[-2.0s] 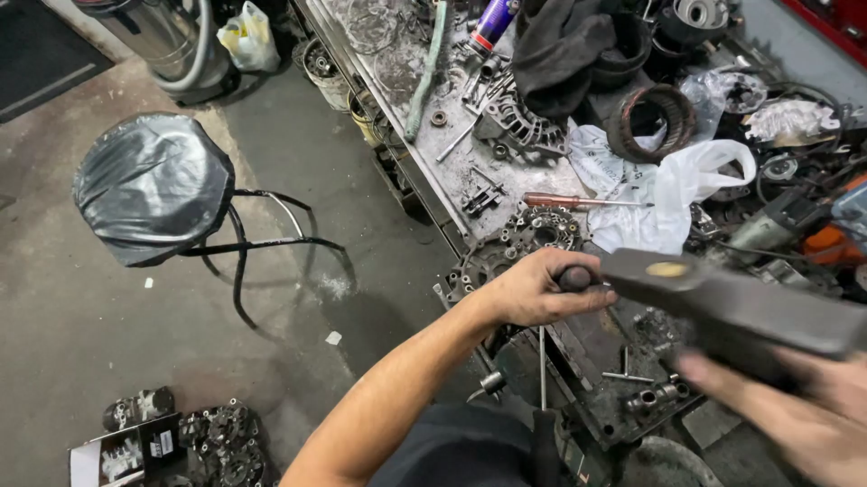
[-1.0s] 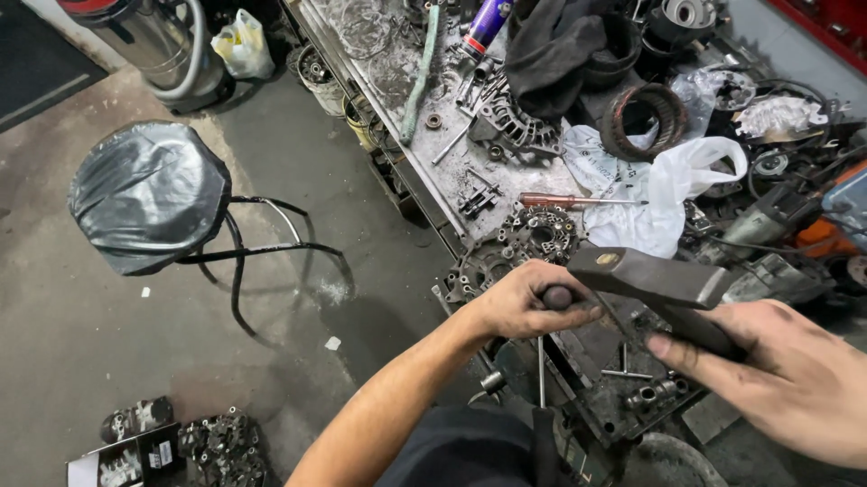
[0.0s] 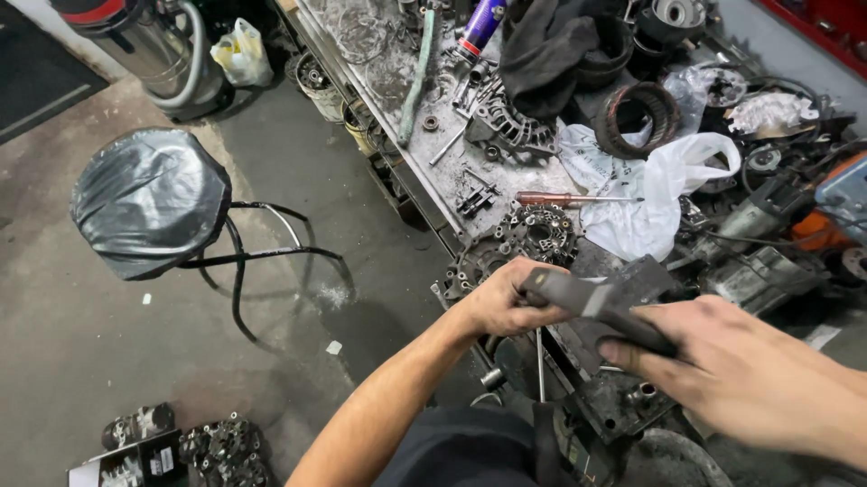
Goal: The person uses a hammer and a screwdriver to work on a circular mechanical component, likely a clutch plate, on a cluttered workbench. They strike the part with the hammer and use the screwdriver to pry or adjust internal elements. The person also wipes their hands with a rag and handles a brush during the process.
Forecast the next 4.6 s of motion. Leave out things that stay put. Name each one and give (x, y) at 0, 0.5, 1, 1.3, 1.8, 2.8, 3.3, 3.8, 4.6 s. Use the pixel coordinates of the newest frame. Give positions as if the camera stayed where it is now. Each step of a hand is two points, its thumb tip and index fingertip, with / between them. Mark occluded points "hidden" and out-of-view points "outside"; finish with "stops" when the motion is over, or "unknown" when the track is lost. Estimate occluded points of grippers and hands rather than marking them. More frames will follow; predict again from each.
steel hammer with wooden handle: (596, 304) (589, 306) (731, 340) (712, 419) (614, 429) (645, 453) (644, 450) (802, 477) outside
short black-handled screwdriver: (532, 294) (531, 290) (557, 287) (554, 286) (540, 243) (559, 365) (560, 358) (543, 399) (588, 296)
long black-handled screwdriver: (542, 411) (542, 411) (542, 411) (542, 411) (542, 411) (542, 411) (542, 411) (645, 427) (706, 321)
left hand: (567, 315)/(574, 305) (567, 319)/(577, 295) (587, 297)/(577, 311) (577, 271)/(572, 291) (555, 241)/(549, 266) (586, 377)/(574, 378) (587, 373)/(578, 378) (593, 330)/(593, 345) (608, 314)/(616, 295)
right hand: (618, 358)/(614, 333) (632, 360)/(607, 336) (739, 396)/(757, 370) (673, 459)/(693, 443) (563, 465)/(582, 436) outside/(637, 452) outside/(654, 457) (626, 447)/(704, 433) (671, 295)/(761, 298)

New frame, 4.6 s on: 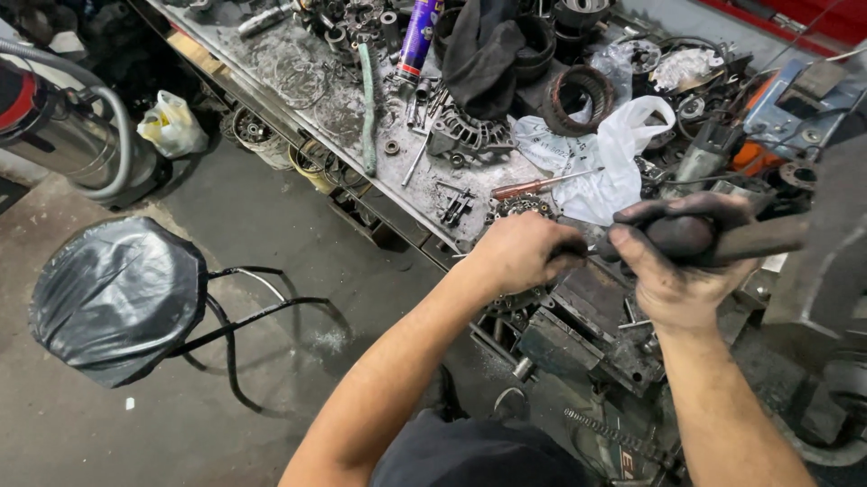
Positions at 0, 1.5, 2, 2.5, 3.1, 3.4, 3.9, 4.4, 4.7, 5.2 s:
steel hammer with wooden handle: (793, 241) (833, 278) (657, 300) (522, 317) (623, 485) outside outside (395, 461) (403, 468) (402, 437)
short black-handled screwdriver: (558, 257) hidden hidden hidden hidden (437, 163) (462, 142) (450, 154) (438, 130) (448, 117)
long black-handled screwdriver: (657, 241) (694, 285) (628, 336) (455, 267) (454, 154) (482, 149) (499, 147) (495, 147) (490, 148) (496, 152)
left hand: (580, 267)/(582, 249) (574, 288)/(592, 272) (574, 348)/(596, 311) (441, 291)/(461, 240) (448, 171)/(456, 151) (474, 164)/(488, 151) (497, 118)/(505, 142) (492, 127)/(487, 133) (485, 131)/(492, 133) (482, 132)/(490, 137)
right hand: (626, 232)/(697, 213) (707, 324)/(738, 303) unknown

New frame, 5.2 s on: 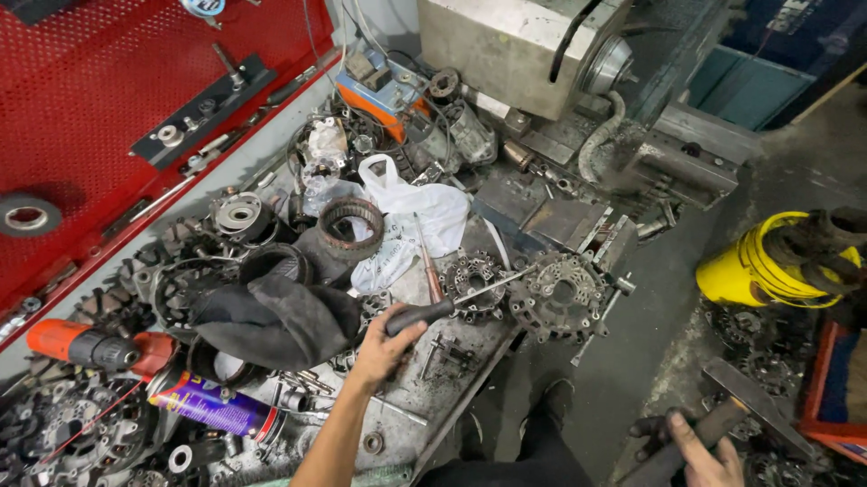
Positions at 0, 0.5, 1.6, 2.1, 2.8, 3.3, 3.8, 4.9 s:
steel hammer with wooden handle: (718, 423) (700, 402) (679, 388) (717, 429) (738, 471) (733, 456) (735, 454) (781, 295)
short black-handled screwdriver: (396, 365) (387, 372) (365, 363) (401, 175) (572, 212) (569, 210) (592, 213) (616, 229)
long black-handled screwdriver: (433, 313) (435, 313) (435, 313) (528, 243) (528, 243) (528, 243) (528, 243) hidden
left hand: (423, 325)/(420, 318) (412, 302)/(412, 335) (407, 300)/(383, 304) (384, 150)/(411, 174) (579, 194)/(579, 214) (587, 194)/(580, 215) (629, 219)/(617, 237) (637, 242)/(634, 238)
right hand: (686, 433)/(683, 430) (676, 425)/(665, 399) (649, 382)/(647, 384) (681, 420)/(676, 423) (698, 460)/(692, 468) (688, 453)/(688, 464) (694, 454)/(694, 459) (743, 337)/(755, 325)

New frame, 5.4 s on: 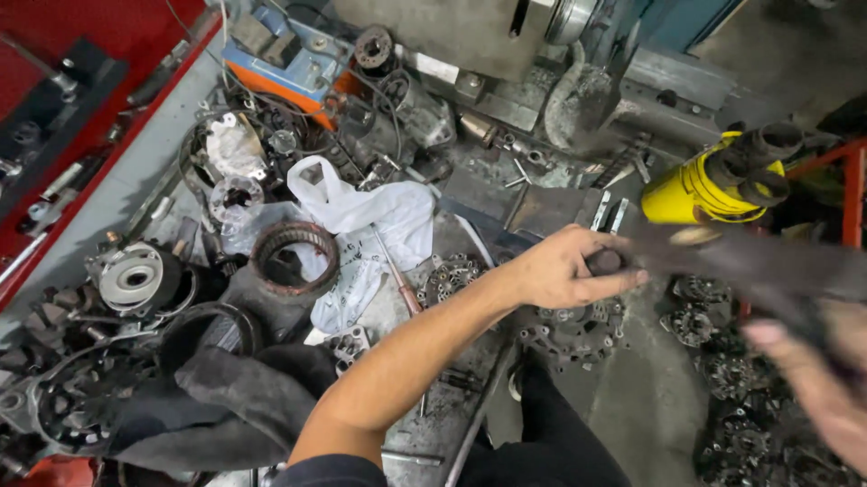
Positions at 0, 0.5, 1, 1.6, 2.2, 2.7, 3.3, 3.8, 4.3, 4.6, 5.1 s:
steel hammer with wooden handle: (765, 277) (746, 255) (761, 253) (782, 270) (689, 288) (735, 279) (701, 418) (736, 445) outside (438, 439) (421, 468)
short black-handled screwdriver: (604, 262) (595, 260) (594, 261) (598, 266) (589, 271) (588, 267) (572, 274) (564, 263) (508, 264) (472, 337) (517, 449)
left hand: (632, 285)/(641, 271) (630, 282)/(626, 280) (625, 283)/(624, 278) (627, 289)/(617, 282) (623, 293)/(628, 285) (619, 293)/(619, 286) (595, 261)/(577, 290) (585, 247)/(576, 252) (563, 268)/(543, 264) (500, 345)/(482, 329) outside
right hand: (751, 323)/(760, 294) (731, 307)/(730, 281) (715, 311)/(721, 273) (710, 326)/(731, 302) (700, 353)/(720, 309) (719, 336)/(726, 296) (690, 457)/(705, 436) (707, 470)/(706, 438) (515, 481)/(511, 436) (453, 435)/(441, 412) (531, 418)/(508, 407)

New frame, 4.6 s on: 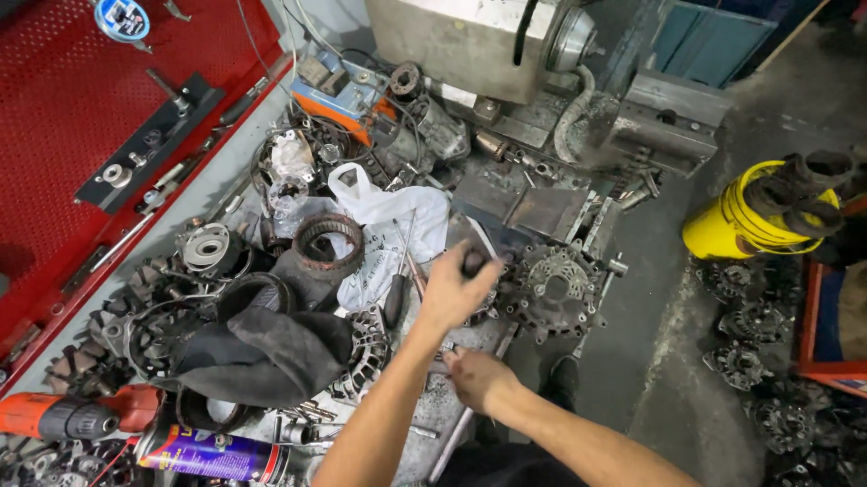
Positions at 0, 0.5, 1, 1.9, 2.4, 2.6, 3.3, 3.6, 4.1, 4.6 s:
steel hammer with wooden handle: (443, 357) (421, 333) stops
short black-handled screwdriver: (473, 262) (508, 356) (576, 244) (574, 242) (586, 239) (573, 241) (538, 222) (522, 231) (675, 308) (661, 363)
long black-handled screwdriver: (397, 288) (397, 288) (397, 288) (397, 288) (397, 288) (397, 288) (397, 288) (397, 288) (395, 255) (450, 323)
left hand: (495, 266)/(482, 259) (515, 395)/(516, 362) (523, 314)/(502, 227) (530, 300)/(516, 249) (516, 294)/(487, 249) (530, 296)/(505, 238) (540, 300)/(516, 249) (522, 293)/(493, 253) (404, 271)/(391, 271) (455, 343)/(444, 318)
right hand: (461, 380)/(450, 360) (525, 346)/(506, 340) (572, 256)/(554, 234) (582, 255)/(558, 242) (592, 253)/(562, 235) (583, 251)/(555, 238) (563, 234)/(557, 235) (546, 235)/(541, 235) (699, 328)/(660, 310) (647, 367)/(642, 355)

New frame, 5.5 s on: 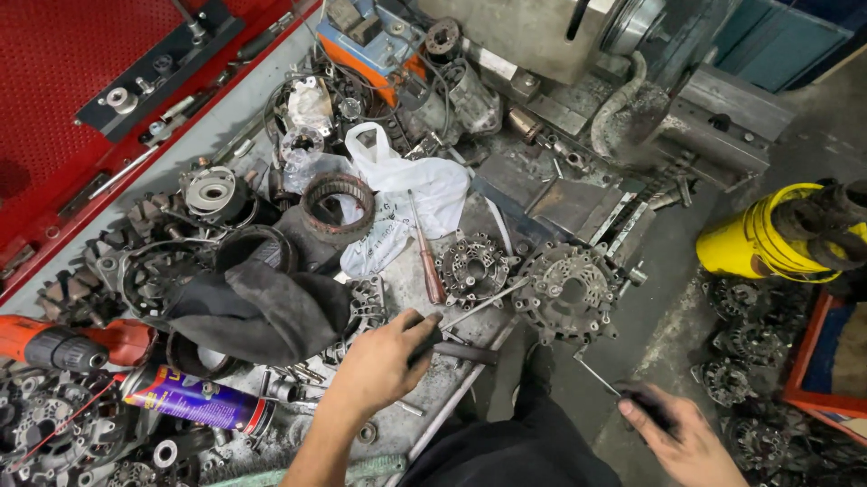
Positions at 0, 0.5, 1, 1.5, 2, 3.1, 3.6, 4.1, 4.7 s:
short black-handled screwdriver: (639, 403) (635, 402) (631, 400) (618, 398) (612, 391) (592, 402) (595, 406) (590, 408) (577, 411)
long black-handled screwdriver: (431, 338) (437, 350) (451, 352) (455, 351) (446, 333) (450, 349) (461, 344) (451, 342) (458, 347)
left hand: (430, 359)/(434, 320) (442, 368)/(442, 335) (457, 369)/(463, 339) (458, 365)/(463, 340) (445, 351)/(449, 327) (466, 368)/(470, 357) (467, 364)/(465, 344) (460, 359)/(472, 333) (472, 362)/(478, 341)
right hand: (623, 408)/(620, 395) (615, 404)/(615, 394) (620, 402)/(625, 387) (605, 401)/(608, 391) (598, 397)/(601, 385) (577, 402)/(584, 390) (584, 408)/(595, 395) (578, 411)/(582, 400) (566, 413)/(579, 401)

